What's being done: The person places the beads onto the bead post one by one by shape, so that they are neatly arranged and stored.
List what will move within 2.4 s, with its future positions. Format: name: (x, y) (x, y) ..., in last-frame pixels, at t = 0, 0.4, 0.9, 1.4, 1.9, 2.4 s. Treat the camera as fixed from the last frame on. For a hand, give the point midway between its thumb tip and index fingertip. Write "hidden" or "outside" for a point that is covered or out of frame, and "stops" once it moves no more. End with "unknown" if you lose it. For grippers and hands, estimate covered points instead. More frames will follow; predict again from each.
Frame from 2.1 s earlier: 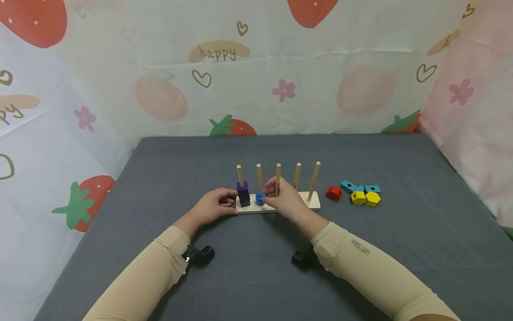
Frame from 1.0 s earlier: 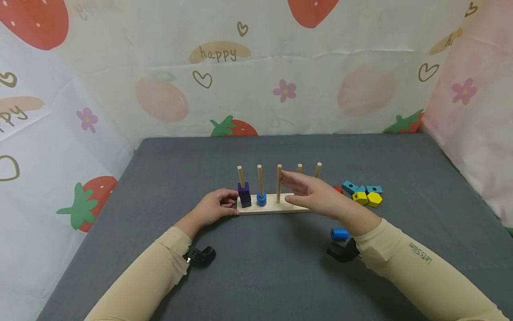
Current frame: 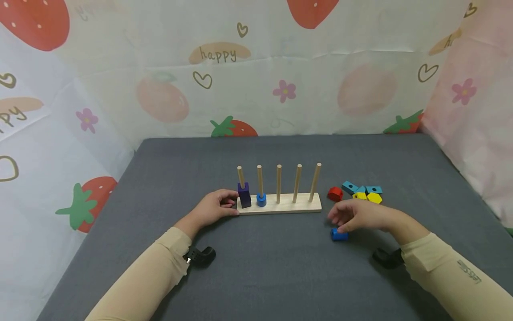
blue cylinder bead: (339, 235) (339, 234) (337, 229) (328, 203) (309, 183) hidden
right hand: (325, 221) (329, 231) (328, 225) (317, 204) (300, 184) unknown

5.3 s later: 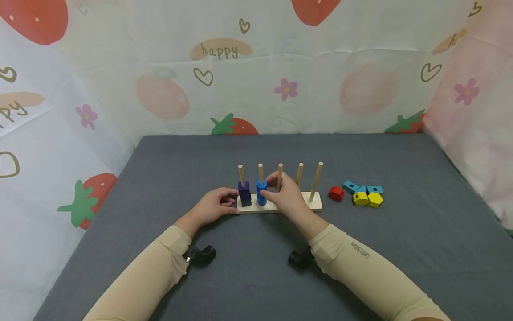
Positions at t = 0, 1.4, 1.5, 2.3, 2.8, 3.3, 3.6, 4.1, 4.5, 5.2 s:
red hexagonal bead: (336, 193) (336, 193) (336, 193) (336, 193) (336, 193) (336, 193) (335, 193) (333, 202) (335, 198) (338, 161)
right hand: (260, 185) (265, 172) (266, 170) (304, 154) (336, 162) (329, 183) (324, 188) (322, 199) (324, 195) (328, 161)

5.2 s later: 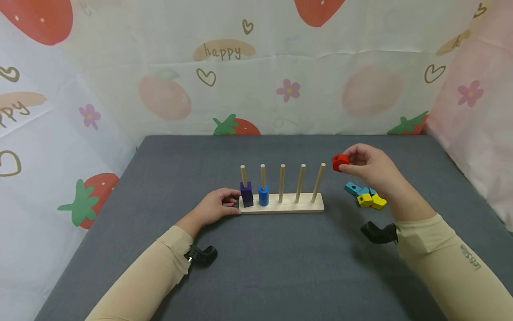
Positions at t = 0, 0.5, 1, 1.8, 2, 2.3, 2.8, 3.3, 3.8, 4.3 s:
red hexagonal bead: (341, 162) (322, 149) (294, 154) (285, 159) (283, 164) (284, 165) (283, 169) (283, 173) (283, 178) (282, 192)
right hand: (331, 162) (310, 146) (287, 153) (277, 159) (276, 163) (277, 164) (280, 165) (280, 172) (280, 176) (279, 189)

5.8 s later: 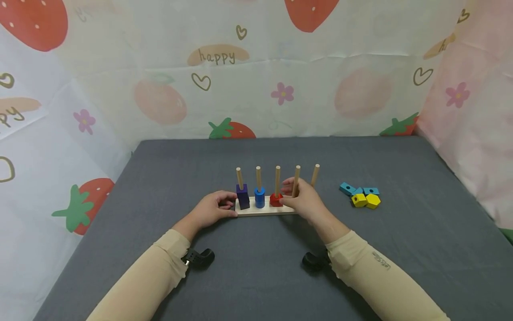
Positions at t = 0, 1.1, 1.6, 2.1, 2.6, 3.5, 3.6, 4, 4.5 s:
yellow hexagonal bead: (373, 202) (373, 202) (373, 202) (373, 202) (373, 202) (373, 201) (373, 201) (373, 197) (359, 179)
right hand: (277, 189) (290, 176) (320, 174) (355, 180) (364, 189) (360, 197) (359, 197) (361, 194) (350, 178)

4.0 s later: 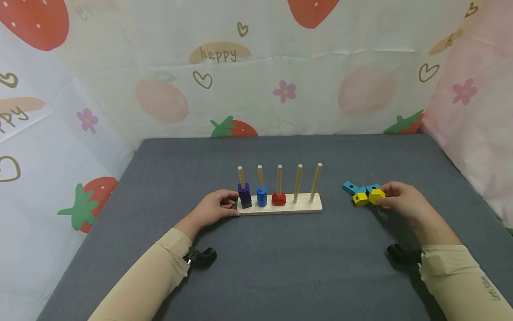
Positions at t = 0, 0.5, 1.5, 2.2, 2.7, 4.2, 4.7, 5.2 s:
yellow hexagonal bead: (377, 196) (363, 178) (320, 149) (285, 156) (280, 163) (279, 181) (279, 192) (279, 193)
right hand: (364, 193) (354, 177) (308, 148) (278, 155) (274, 162) (279, 180) (278, 189) (278, 188)

